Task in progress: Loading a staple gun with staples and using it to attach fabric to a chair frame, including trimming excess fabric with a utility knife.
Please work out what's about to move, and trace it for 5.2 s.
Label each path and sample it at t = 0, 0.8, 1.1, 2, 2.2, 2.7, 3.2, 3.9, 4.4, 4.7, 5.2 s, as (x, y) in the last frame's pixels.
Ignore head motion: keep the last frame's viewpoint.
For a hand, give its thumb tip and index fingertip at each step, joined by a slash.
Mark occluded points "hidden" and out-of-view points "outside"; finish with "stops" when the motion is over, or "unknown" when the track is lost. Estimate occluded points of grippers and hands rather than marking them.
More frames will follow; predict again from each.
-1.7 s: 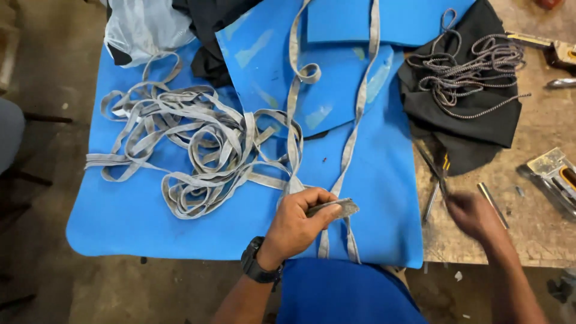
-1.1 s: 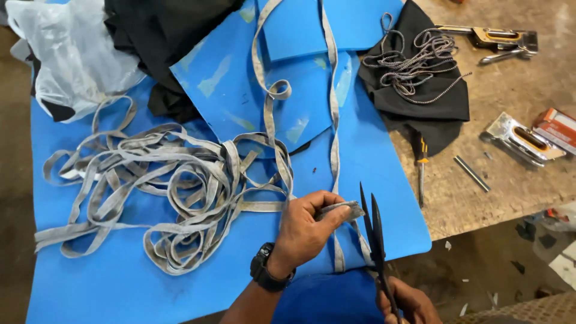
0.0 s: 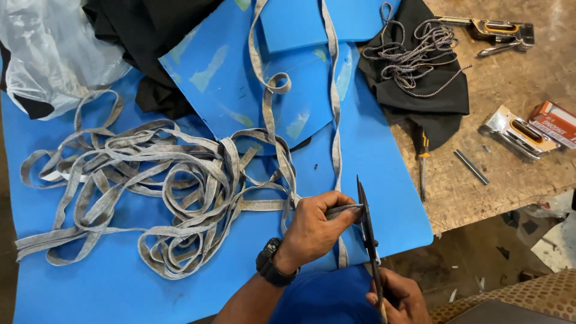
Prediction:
metal scissors: (372, 245) (378, 246) (377, 245) (400, 227) (435, 203) (391, 200) (369, 252) (362, 249) (366, 248) (405, 214) (413, 188)
left hand: (359, 209)/(359, 214) (375, 220)/(371, 224) (374, 220)/(372, 224) (371, 221)/(371, 222) (358, 221)/(359, 222) (354, 223)/(355, 227) (352, 214)/(353, 222) (345, 215)/(346, 221) (354, 225)/(358, 227) (352, 219)/(351, 227) (354, 224)/(359, 223)
right hand: (365, 288)/(378, 299) (368, 287)/(381, 298) (366, 286)/(379, 300) (385, 268)/(386, 278) (418, 223)/(416, 235) (380, 225)/(391, 242) (374, 303)/(381, 300) (359, 293)/(375, 301) (361, 289)/(377, 300) (391, 244)/(394, 258) (394, 202)/(392, 205)

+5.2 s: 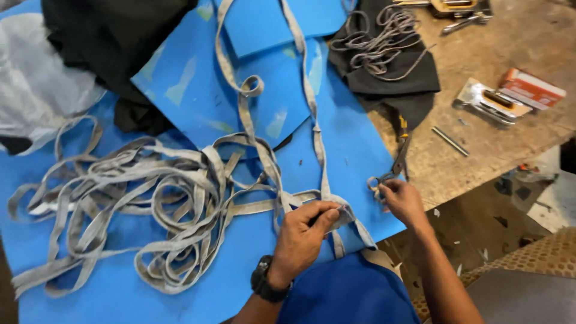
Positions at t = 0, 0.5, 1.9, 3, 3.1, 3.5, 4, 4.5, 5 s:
left hand: (336, 210)/(342, 209) (344, 218)/(343, 209) (350, 231)/(349, 223) (353, 235)/(356, 232) (360, 241)/(357, 230) (355, 236)/(357, 235) (354, 237)/(355, 237) (347, 230)/(347, 236) (356, 230)/(354, 236)
right hand: (380, 185)/(380, 189) (355, 226)/(347, 227) (353, 229)/(349, 225) (363, 233)/(355, 241) (363, 233)/(356, 241) (363, 242)/(356, 248) (359, 241)/(355, 243) (359, 241)/(357, 254) (364, 237)/(363, 250)

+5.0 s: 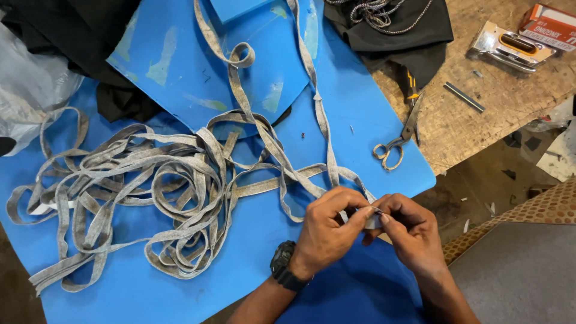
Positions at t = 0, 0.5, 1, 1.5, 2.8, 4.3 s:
metal scissors: (401, 140) (401, 140) (401, 140) (401, 140) (403, 138) (372, 210)
left hand: (371, 207)/(369, 214) (364, 207)/(364, 213) (372, 218)/(369, 222) (374, 228)/(372, 231) (353, 192)/(356, 187) (346, 179)/(353, 178)
right hand: (379, 213)/(379, 226) (378, 211)/(377, 225) (381, 218)/(379, 232) (377, 221)/(382, 232) (377, 155)/(386, 163) (369, 247)/(381, 257)

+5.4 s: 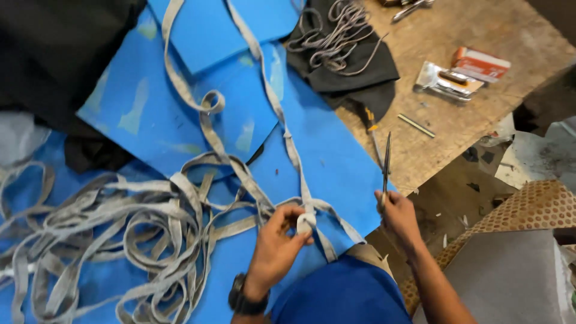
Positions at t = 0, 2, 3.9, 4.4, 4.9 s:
metal scissors: (385, 173) (389, 137) stops
long gray fabric strip: (250, 184) outside (355, 264) (361, 302) outside
left hand: (311, 230)/(307, 214) outside (340, 263)/(324, 248) (355, 296)/(333, 276) outside
right hand: (375, 191)/(384, 209) outside unknown

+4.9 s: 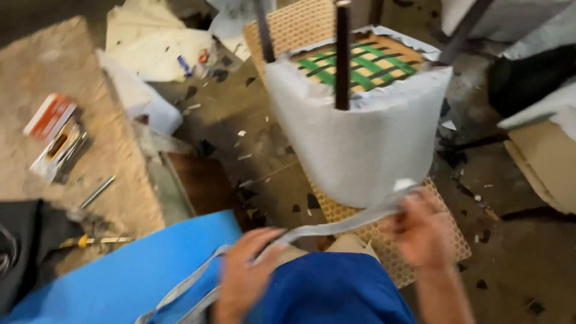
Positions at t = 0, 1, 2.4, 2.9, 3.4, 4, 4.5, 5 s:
long gray fabric strip: (320, 229) (220, 199) hidden hidden (385, 129) (375, 105) (361, 120) (395, 109)
chrome and orange staple gun: (59, 151) (59, 151) (145, 121) (403, 208) (391, 224) (399, 210) stops
left hand: (283, 246)/(281, 230) (287, 96)/(293, 107) unknown
right hand: (415, 195)/(410, 198) (318, 106)/(322, 122) (158, 134)/(167, 131) (389, 202)/(387, 206) (381, 229)/(382, 231) (372, 113)/(376, 122) (361, 132)/(358, 132) (387, 118)/(378, 122)

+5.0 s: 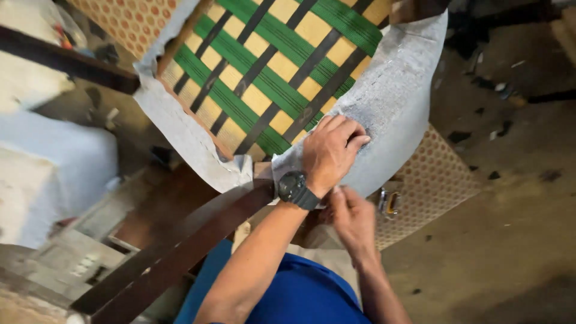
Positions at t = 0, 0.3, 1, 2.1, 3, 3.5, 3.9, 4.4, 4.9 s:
long gray fabric strip: (347, 176) (361, 160) (366, 155) (350, 241) (370, 144) (332, 225) (346, 224) (362, 140) (352, 134)
chrome and orange staple gun: (390, 202) hidden hidden (401, 199) (386, 209) (391, 212) (393, 205) (432, 238) (393, 168)
left hand: (370, 137)/(361, 136) (369, 135)/(364, 137) (370, 143)/(376, 136) (383, 150)/(380, 151) (360, 148)/(370, 142) (353, 152)/(364, 144) (360, 151)/(370, 144) (350, 147)/(362, 140) (344, 135)/(348, 129)
right hand: (338, 189)/(326, 201) (373, 154)/(362, 163) (378, 141)/(370, 153) (388, 194)/(400, 195) (385, 211)/(385, 220) (385, 212)/(384, 208) (390, 201)/(392, 211) (428, 240)/(429, 252) (391, 189)/(418, 188)

